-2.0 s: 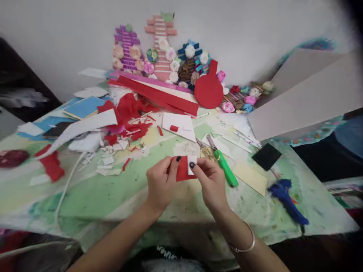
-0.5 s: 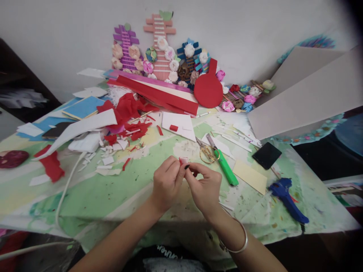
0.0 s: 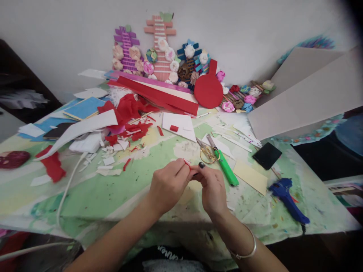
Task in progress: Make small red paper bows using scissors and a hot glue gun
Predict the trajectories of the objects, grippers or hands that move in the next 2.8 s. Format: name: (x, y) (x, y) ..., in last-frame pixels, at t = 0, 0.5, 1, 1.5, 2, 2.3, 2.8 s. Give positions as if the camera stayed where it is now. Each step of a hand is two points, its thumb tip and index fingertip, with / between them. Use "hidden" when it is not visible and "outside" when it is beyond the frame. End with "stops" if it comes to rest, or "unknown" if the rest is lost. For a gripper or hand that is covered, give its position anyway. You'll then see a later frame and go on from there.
small red paper with white card backing: (190, 167) (193, 166) (184, 168) (183, 168) (182, 167) (181, 168) (185, 169)
left hand: (192, 170)/(187, 177) (196, 190)/(194, 183) (187, 165)/(188, 162) (186, 168)/(186, 166) (186, 167)/(185, 168) (183, 168)/(185, 171) (188, 163)/(187, 163)
right hand: (198, 165)/(186, 173) (193, 164)/(192, 162) (190, 164)/(187, 162) (187, 161)/(186, 162) (187, 161)/(186, 163) (188, 159)/(185, 165) (191, 160)/(187, 160)

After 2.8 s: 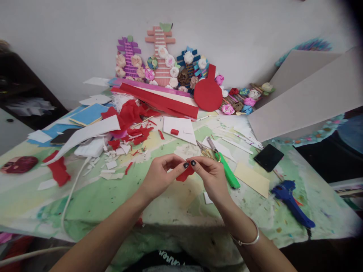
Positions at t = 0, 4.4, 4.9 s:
black smartphone: (269, 157) (255, 148) (256, 148)
left hand: (188, 166)/(187, 166) (178, 167)/(174, 165) (178, 167)/(173, 165)
right hand: (191, 163)/(187, 163) (260, 149)/(260, 148) unknown

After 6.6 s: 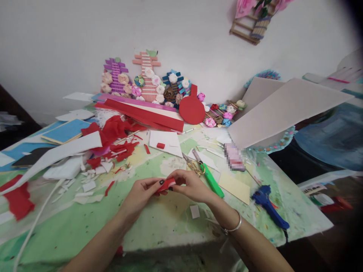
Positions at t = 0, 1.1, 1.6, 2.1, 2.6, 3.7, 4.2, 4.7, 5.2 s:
small red paper with white card backing: (166, 185) (172, 178) (171, 183) (170, 183) stops
blue hot glue gun: (268, 205) (268, 205) (268, 205) (267, 204) hidden (182, 208) (176, 206) (176, 204) (183, 201)
left hand: (167, 185)/(168, 180) (169, 182)/(171, 182) (172, 186)/(170, 184) (169, 184)/(169, 185) (165, 181)/(167, 183) (166, 186)/(168, 188) (167, 186)/(169, 184) stops
right hand: (171, 187)/(167, 183) (178, 180)/(173, 179) (229, 184)/(227, 178) (267, 206)/(269, 202) unknown

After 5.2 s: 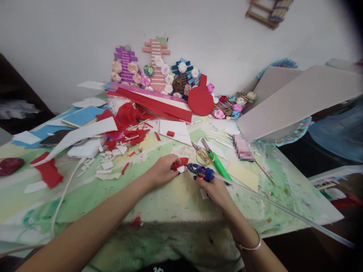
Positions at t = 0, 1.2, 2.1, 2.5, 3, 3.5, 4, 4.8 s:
blue hot glue gun: (202, 174) (199, 179) (196, 177) (196, 178) (199, 181) (201, 181) (203, 181) (208, 179)
right hand: (197, 177)/(197, 178) (194, 182)/(196, 185) (191, 181)/(192, 183) (191, 183)/(192, 184) (193, 186)/(194, 186) (195, 186)/(196, 186) (197, 185)/(197, 186) (201, 183)/(201, 184)

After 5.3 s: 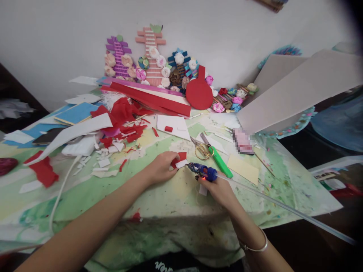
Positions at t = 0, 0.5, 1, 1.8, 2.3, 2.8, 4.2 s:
blue hot glue gun: (205, 173) (204, 168) (203, 167) (205, 171) (202, 171) (200, 172) (284, 176)
left hand: (176, 167)/(179, 164) (176, 168)/(179, 164) (176, 168)/(179, 164) (176, 168)/(179, 164) (177, 167)/(178, 164) (178, 167)/(179, 164) (175, 167)/(182, 154)
right hand: (200, 177)/(201, 179) (199, 174)/(200, 175) (197, 172)/(199, 174) (200, 176)/(203, 178) (196, 176)/(199, 179) (194, 177)/(197, 180) (280, 178)/(285, 179)

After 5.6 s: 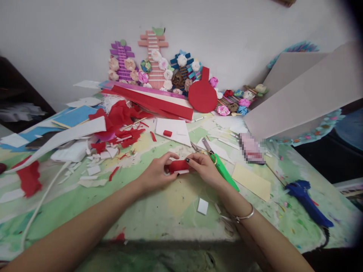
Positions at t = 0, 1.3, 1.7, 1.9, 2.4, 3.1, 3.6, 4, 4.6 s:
left hand: (177, 173)/(179, 161) (183, 170)/(179, 161) (179, 171)/(181, 169) (176, 170)/(181, 170) (178, 170)/(181, 172) (178, 167)/(182, 169) (181, 170)/(181, 163) (178, 158)/(173, 167) (177, 159)/(173, 161)
right hand: (186, 160)/(184, 164) (181, 170)/(182, 161) (181, 171)/(181, 163) (179, 173)/(181, 164) (182, 172)/(181, 171) (185, 170)/(183, 165) (189, 165)/(184, 166) (195, 165)/(185, 168) (186, 160)/(185, 155)

